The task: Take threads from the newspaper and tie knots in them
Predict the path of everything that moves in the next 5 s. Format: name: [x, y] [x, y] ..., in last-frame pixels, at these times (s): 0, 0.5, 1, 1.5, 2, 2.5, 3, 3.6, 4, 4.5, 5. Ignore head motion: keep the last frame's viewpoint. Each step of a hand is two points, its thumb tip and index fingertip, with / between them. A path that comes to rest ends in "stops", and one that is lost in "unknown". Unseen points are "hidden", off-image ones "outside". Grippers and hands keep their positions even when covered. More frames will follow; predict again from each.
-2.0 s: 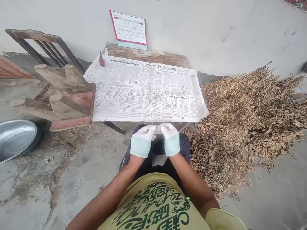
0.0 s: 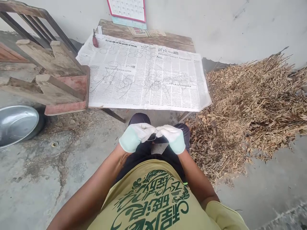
thin metal wire: [156, 133] [153, 143] [155, 155] [152, 138] [153, 153] [155, 137] [157, 142] [159, 128] [158, 133] [159, 138] [157, 136]
left hand: [155, 129]/[154, 133] [150, 141]/[146, 144] [147, 149]/[143, 151] [152, 135]/[150, 139] [151, 151]/[147, 153] [151, 137]/[148, 141] [152, 141]/[148, 145] [157, 137]/[158, 130] [155, 128]/[158, 130] [158, 135]/[158, 140] [154, 131]/[155, 135]
right hand: [160, 131]/[156, 132] [167, 146]/[164, 145] unknown

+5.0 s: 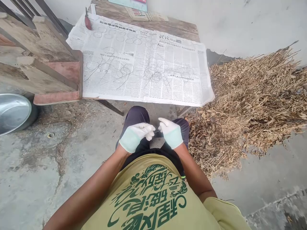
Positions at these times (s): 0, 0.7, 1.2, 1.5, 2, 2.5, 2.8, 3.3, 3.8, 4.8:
thin metal wire: [156, 131] [156, 131] [156, 131] [156, 128] [151, 120] [150, 121] [152, 123] [153, 123] [153, 133] [150, 131]
left hand: [154, 126]/[154, 129] [155, 125]/[153, 130] [157, 132]/[154, 136] [154, 122]/[156, 128] [155, 126]/[156, 126] [155, 126]/[155, 128] [158, 130]/[156, 133] [152, 122]/[155, 126] [153, 123]/[154, 124] [150, 121]/[153, 126]
right hand: [162, 123]/[157, 119] [161, 125]/[157, 121] [158, 129]/[155, 129] [162, 126]/[157, 124] [160, 125]/[158, 121] [158, 131]/[155, 129] [157, 132]/[153, 131] [159, 129]/[155, 128] [156, 132]/[151, 132] [153, 139]/[149, 138]

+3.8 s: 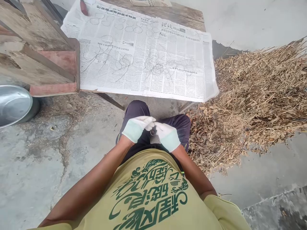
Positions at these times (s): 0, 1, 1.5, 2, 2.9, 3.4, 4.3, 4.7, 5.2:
thin metal wire: [153, 128] [151, 127] [148, 126] [148, 126] [149, 123] [152, 121] [153, 133] stops
left hand: [154, 118]/[155, 120] [150, 116]/[153, 121] [144, 117]/[148, 119] [144, 115]/[147, 118] [141, 115]/[148, 118] [149, 126]/[151, 125] [149, 130]/[151, 128] [151, 136]/[152, 127] [153, 136]/[154, 137]
right hand: [157, 127]/[152, 127] [154, 134]/[150, 134] [154, 131]/[148, 132] unknown

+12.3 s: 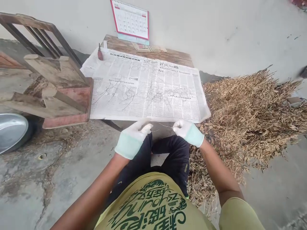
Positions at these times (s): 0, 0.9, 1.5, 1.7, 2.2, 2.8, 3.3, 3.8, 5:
thin metal wire: [163, 125] [156, 143] [152, 137] [150, 133] [145, 134] [148, 138] [148, 141] [154, 148] [158, 147]
right hand: [174, 129]/[175, 132] [160, 139]/[157, 144] [158, 142]/[158, 146] [156, 143]/[158, 145] [157, 144]/[154, 149] [159, 145]/[157, 153] [159, 145]/[157, 152] [150, 150]/[154, 152] [158, 139]/[161, 140]

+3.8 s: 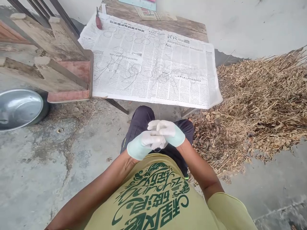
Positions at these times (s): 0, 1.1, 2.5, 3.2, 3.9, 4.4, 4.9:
thin metal wire: [157, 130] [162, 129] [164, 129] [161, 121] [157, 127] [156, 130] [159, 125]
left hand: [165, 138]/[155, 147] [166, 135]/[161, 142] [165, 142]/[152, 153] [164, 134]/[163, 138] [159, 132]/[158, 135] [159, 136]/[158, 139] [155, 133]/[154, 138]
right hand: [153, 132]/[157, 135] [162, 121]/[165, 123] [169, 120]/[164, 118] [171, 119]/[171, 108] [158, 123]/[160, 125] [155, 128]/[162, 129] [170, 118]/[166, 112]

